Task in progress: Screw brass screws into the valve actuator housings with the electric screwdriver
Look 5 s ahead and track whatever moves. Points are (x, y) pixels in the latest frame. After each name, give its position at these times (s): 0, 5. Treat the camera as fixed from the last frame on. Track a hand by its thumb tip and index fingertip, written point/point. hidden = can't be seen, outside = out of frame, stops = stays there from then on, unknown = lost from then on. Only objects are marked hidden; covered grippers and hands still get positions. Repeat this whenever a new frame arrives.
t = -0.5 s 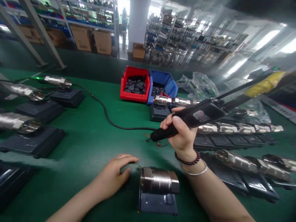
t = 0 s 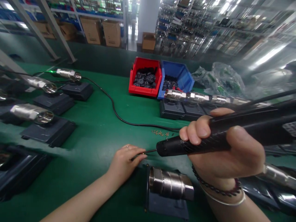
dark actuator housing with steel valve: (168, 194) (112, 186)
left hand: (146, 156)/(145, 152) (114, 194)/(107, 178)
right hand: (237, 128)/(218, 113) (196, 124)/(200, 117)

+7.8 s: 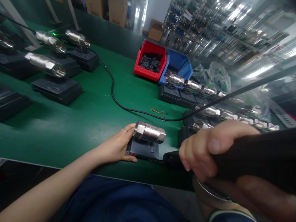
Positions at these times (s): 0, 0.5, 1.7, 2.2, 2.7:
black electric screwdriver: (240, 160) (270, 96) hidden hidden (149, 74)
left hand: (137, 163)/(142, 129) (131, 161)/(139, 131) (134, 119)/(135, 117) (129, 115)/(132, 115) (134, 152)/(131, 119)

